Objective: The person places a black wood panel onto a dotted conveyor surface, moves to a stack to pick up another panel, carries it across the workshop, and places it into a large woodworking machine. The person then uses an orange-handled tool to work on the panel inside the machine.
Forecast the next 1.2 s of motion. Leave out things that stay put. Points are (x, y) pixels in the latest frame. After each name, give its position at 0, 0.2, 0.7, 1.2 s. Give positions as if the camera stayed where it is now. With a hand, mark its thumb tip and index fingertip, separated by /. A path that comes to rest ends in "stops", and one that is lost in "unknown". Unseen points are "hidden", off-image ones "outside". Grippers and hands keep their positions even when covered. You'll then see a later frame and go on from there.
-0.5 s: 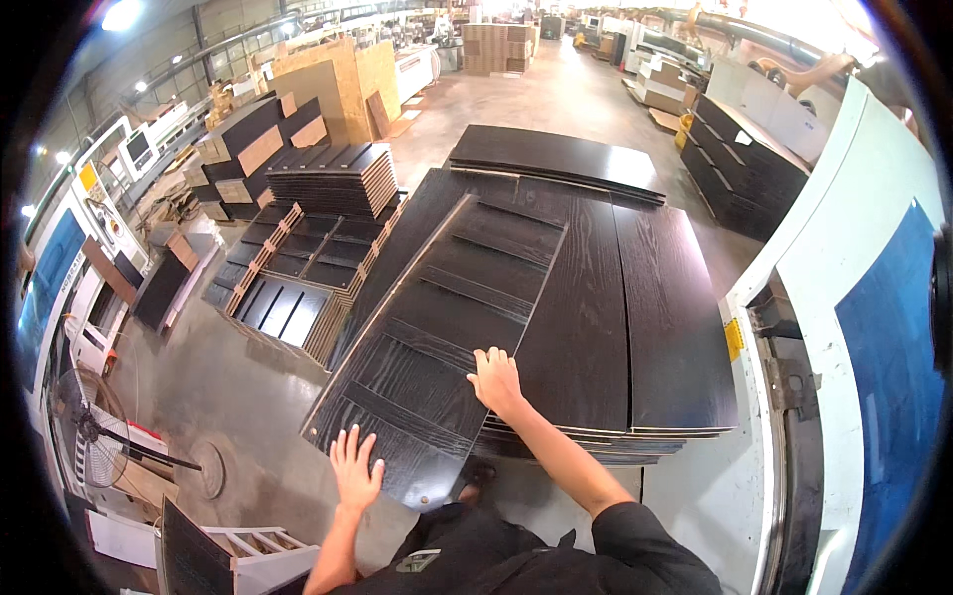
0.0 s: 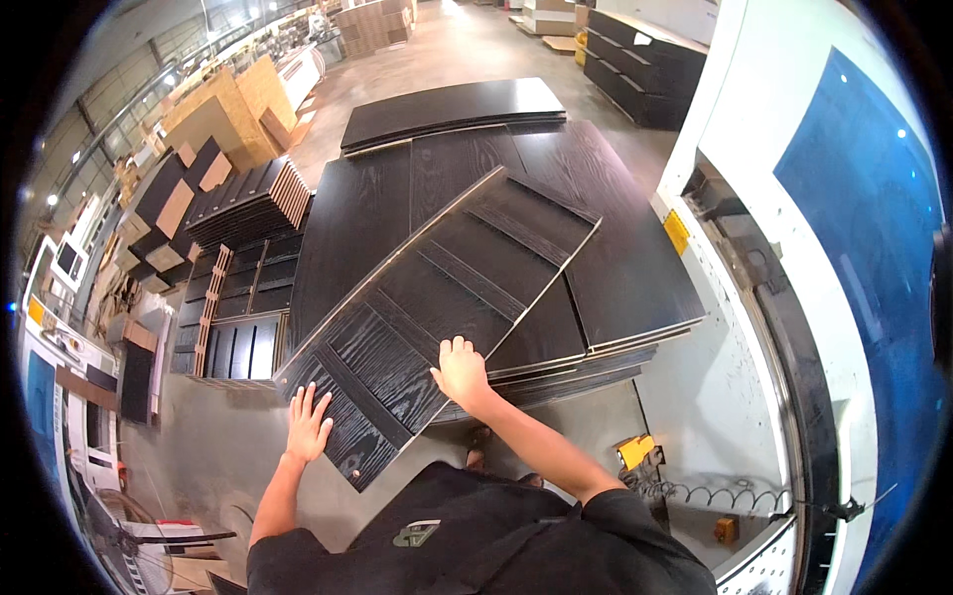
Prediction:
black wood panel with cross slats: (442, 308) (457, 325) (490, 350) (498, 338)
left hand: (331, 420)/(327, 395) (327, 405)/(328, 381) (343, 344)/(327, 331) (352, 338)/(328, 315)
right hand: (436, 370)/(449, 351) (441, 388)/(457, 369) (556, 349)/(568, 335) (656, 344)/(665, 362)

